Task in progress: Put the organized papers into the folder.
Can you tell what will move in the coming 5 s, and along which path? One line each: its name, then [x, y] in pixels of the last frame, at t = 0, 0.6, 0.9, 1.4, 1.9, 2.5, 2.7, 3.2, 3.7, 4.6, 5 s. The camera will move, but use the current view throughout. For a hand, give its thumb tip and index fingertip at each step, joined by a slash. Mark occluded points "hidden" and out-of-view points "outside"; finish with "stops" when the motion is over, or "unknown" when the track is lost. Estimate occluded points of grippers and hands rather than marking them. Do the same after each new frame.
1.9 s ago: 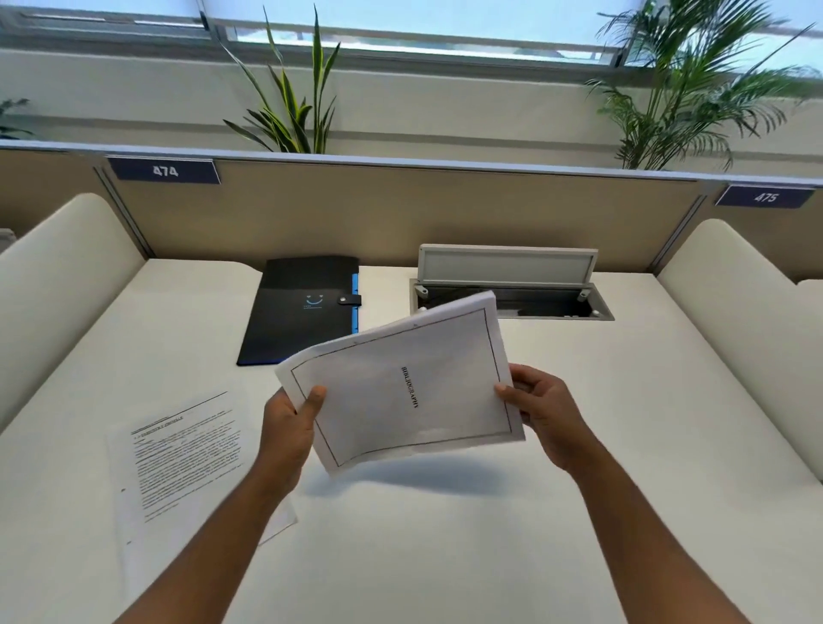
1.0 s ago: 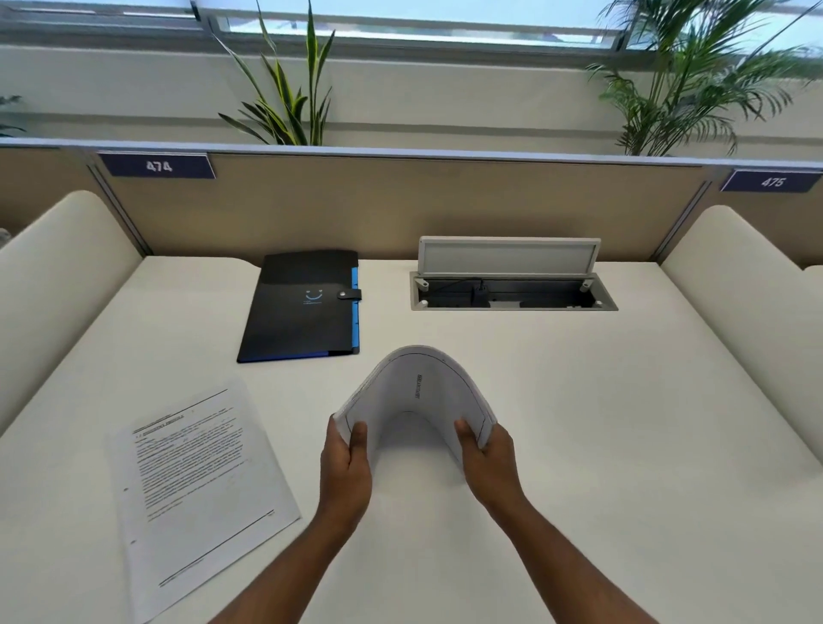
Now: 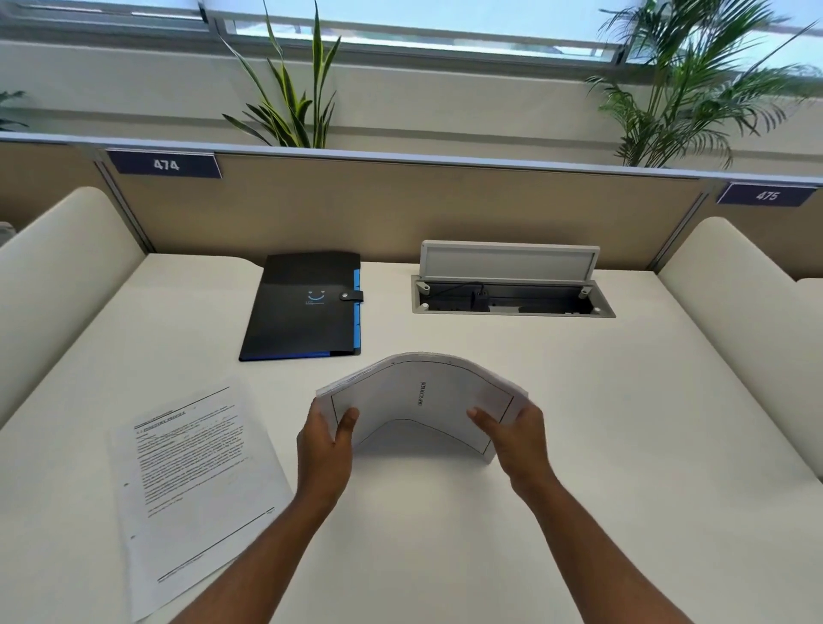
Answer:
paper stack with bibliography cover: [420, 392] [427, 404] [413, 387] [417, 407] [420, 441] [436, 449] [439, 455] [413, 482] [417, 484] [426, 402] [420, 406]
printed text sheet: [199, 479] [199, 479] [199, 479] [199, 479] [201, 475] [302, 469] [334, 474] [335, 505] hidden hidden hidden
left hand: [353, 407]/[333, 391] [352, 407]/[332, 388] [356, 419]/[335, 409] [303, 436]/[281, 439] [208, 497]/[129, 504] [285, 487]/[243, 448] [310, 488]/[286, 457] [337, 463]/[337, 454] [385, 475]/[383, 465] [398, 393]/[388, 363] [392, 382]/[388, 368]
right hand: [469, 408]/[486, 379] [488, 402]/[511, 382] [457, 419]/[468, 421] [442, 430]/[445, 418] [442, 460]/[449, 448] [461, 468]/[460, 452] [466, 474]/[462, 458] [449, 480]/[449, 472] [446, 463]/[469, 455] [461, 395]/[467, 373] [454, 393]/[460, 374]

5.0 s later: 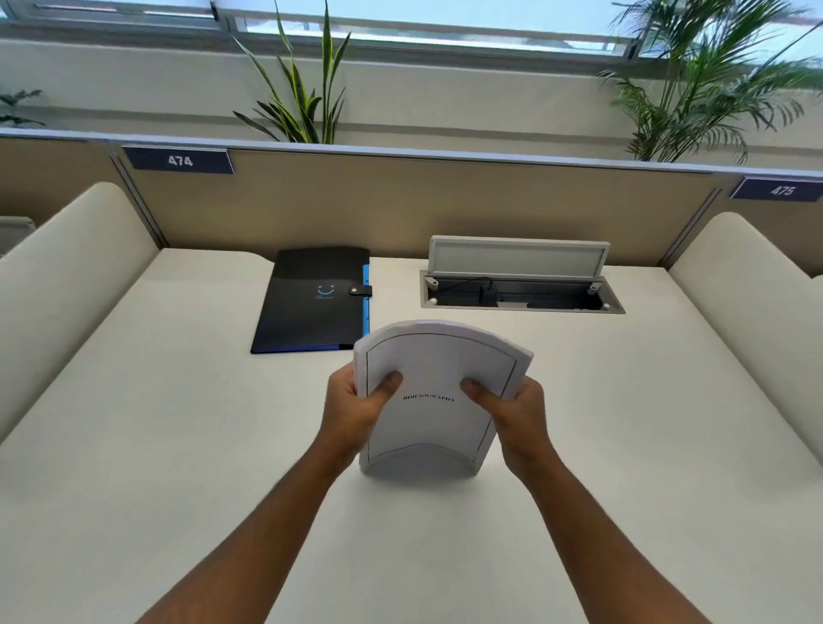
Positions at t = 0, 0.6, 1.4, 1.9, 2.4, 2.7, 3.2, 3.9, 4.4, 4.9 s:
paper stack with bibliography cover: [430, 396] [435, 392] [457, 380] [444, 392] [450, 377] [449, 380] [449, 384] [448, 386] [453, 384] [475, 384]
left hand: [402, 372]/[398, 359] [408, 378]/[395, 353] [396, 408]/[385, 403] [361, 376]/[355, 366] [397, 389]/[386, 377] [390, 387]/[373, 374] [371, 378]/[370, 342] [372, 385]/[358, 369] [382, 388]/[364, 373] [404, 426]/[393, 417]
right hand: [463, 384]/[469, 366] [461, 379]/[469, 365] [471, 401]/[463, 400] [519, 383]/[516, 370] [495, 402]/[495, 388] [496, 399]/[505, 387] [538, 387]/[523, 346] [498, 398]/[506, 393] [512, 390]/[528, 379] [513, 401]/[525, 389]

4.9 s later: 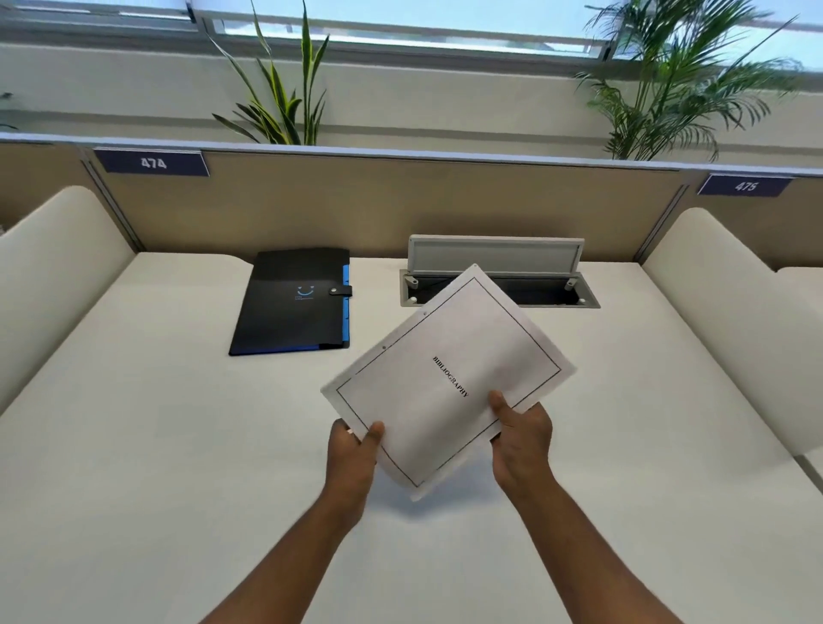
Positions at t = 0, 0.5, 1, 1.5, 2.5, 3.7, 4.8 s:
paper stack with bibliography cover: [449, 378] [468, 387] [481, 403] [483, 383] [539, 366] stops
left hand: [380, 422]/[369, 413] [410, 346]/[404, 323] [427, 419]/[435, 414] [434, 404]/[442, 404] [505, 366]/[499, 367] [505, 380]/[511, 377] [384, 397]/[360, 365]
right hand: [487, 394]/[498, 382] [518, 384]/[524, 372] [512, 429]/[512, 424] [541, 416]/[538, 407] [592, 388]/[595, 381] [592, 391]/[607, 370] [468, 395]/[494, 362]

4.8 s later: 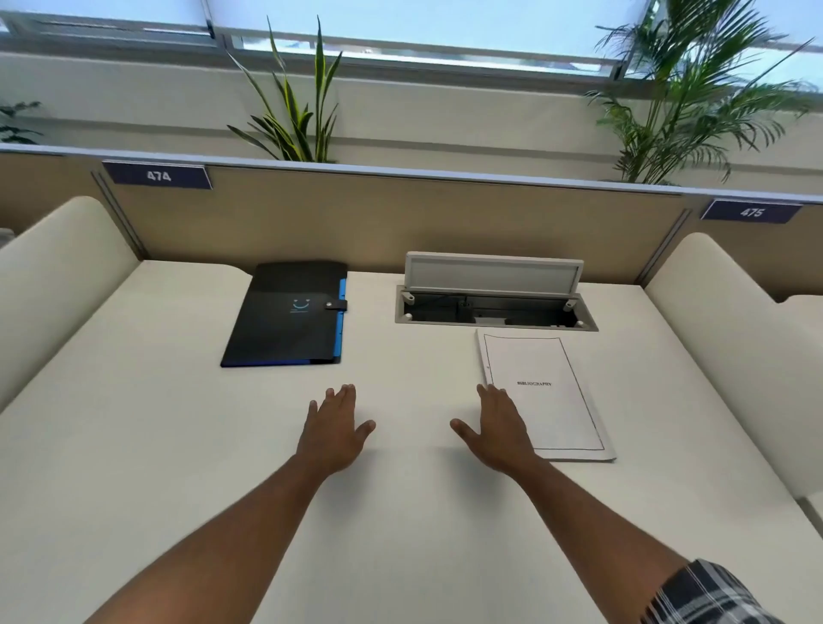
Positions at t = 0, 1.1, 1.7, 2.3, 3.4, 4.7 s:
black folder with blue dividers: [288, 313] [289, 310] [290, 332] [315, 415] [356, 493] [356, 496]
left hand: [369, 417]/[348, 383] [250, 328]/[235, 313] [247, 350]/[243, 323] [292, 426]/[264, 387] [388, 496]/[374, 449] [382, 498]/[371, 455]
right hand: [455, 418]/[484, 385] [321, 327]/[354, 316] [327, 345]/[349, 330] [357, 420]/[389, 390] [401, 495]/[408, 461] [459, 486]/[443, 491]

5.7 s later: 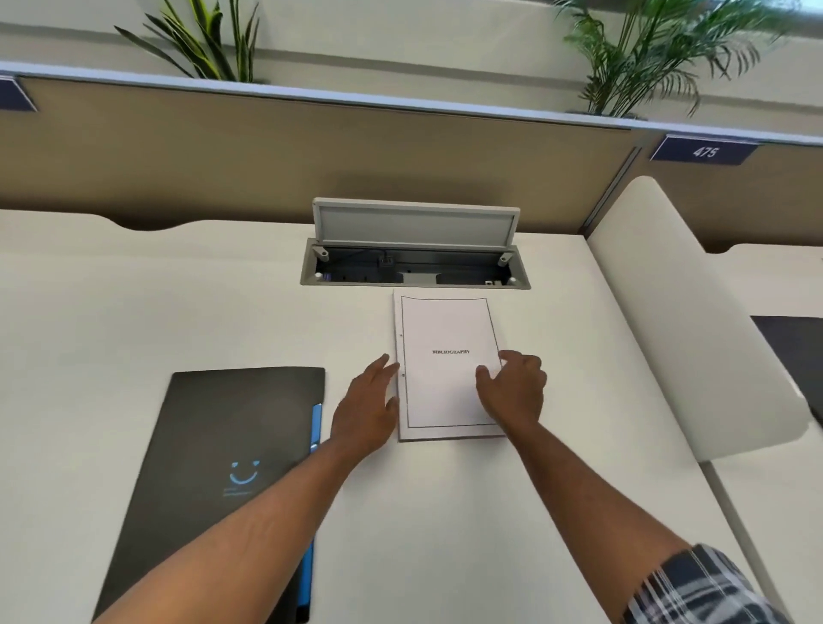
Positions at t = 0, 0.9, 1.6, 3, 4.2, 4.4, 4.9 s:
paper stack with bibliography cover: [450, 359] [452, 355] [441, 374] [375, 445] [398, 462] [397, 461] [398, 447]
left hand: [392, 398]/[395, 362] [393, 390]/[390, 354] [383, 380]/[386, 384] [328, 520]/[321, 455] [297, 507]/[307, 443] [282, 514]/[283, 481] [314, 480]/[265, 436]
right hand: [483, 371]/[502, 359] [491, 366]/[488, 357] [472, 375]/[478, 370] [413, 463]/[418, 466] [434, 485]/[434, 479] [434, 486]/[434, 481] [431, 476]/[429, 462]

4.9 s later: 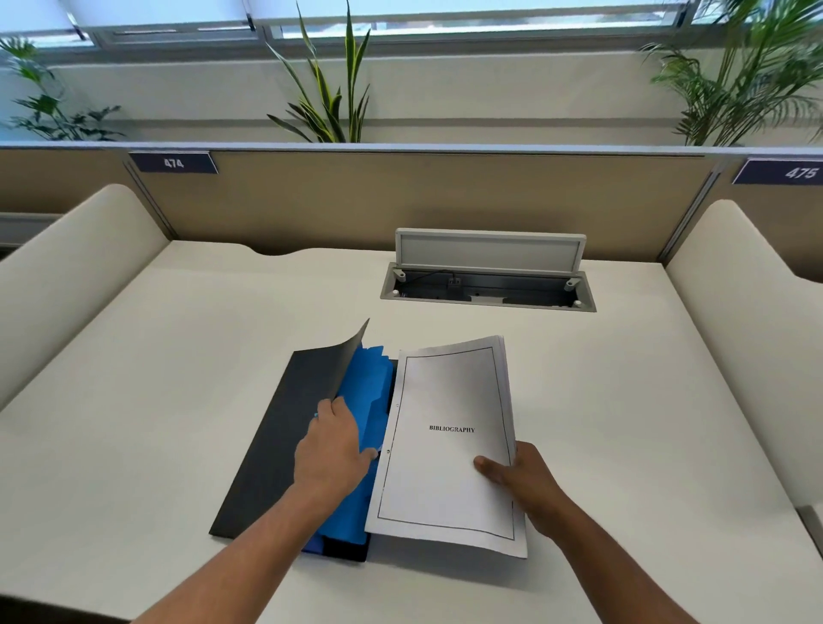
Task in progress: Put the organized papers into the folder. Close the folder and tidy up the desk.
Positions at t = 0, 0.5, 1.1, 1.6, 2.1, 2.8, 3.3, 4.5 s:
paper stack with bibliography cover: [450, 439] [424, 438] [380, 421] [368, 432] [370, 432] hidden hidden hidden
black folder with blue dividers: [311, 443] [323, 436] [336, 439] [336, 446] [333, 441] [338, 435] [338, 422] [339, 425]
left hand: [374, 446]/[340, 404] [336, 421]/[340, 374] [331, 417]/[342, 374] [330, 426]/[339, 382] [332, 426]/[340, 384] [358, 437]/[379, 396] [350, 444]/[366, 425] [344, 452]/[353, 419]
right hand: [476, 462]/[476, 452] [454, 454]/[454, 444] [387, 430]/[396, 422] [343, 441]/[359, 435] [360, 446]/[366, 433] [419, 442]/[418, 414] [402, 432]/[398, 400] [375, 438]/[378, 415]

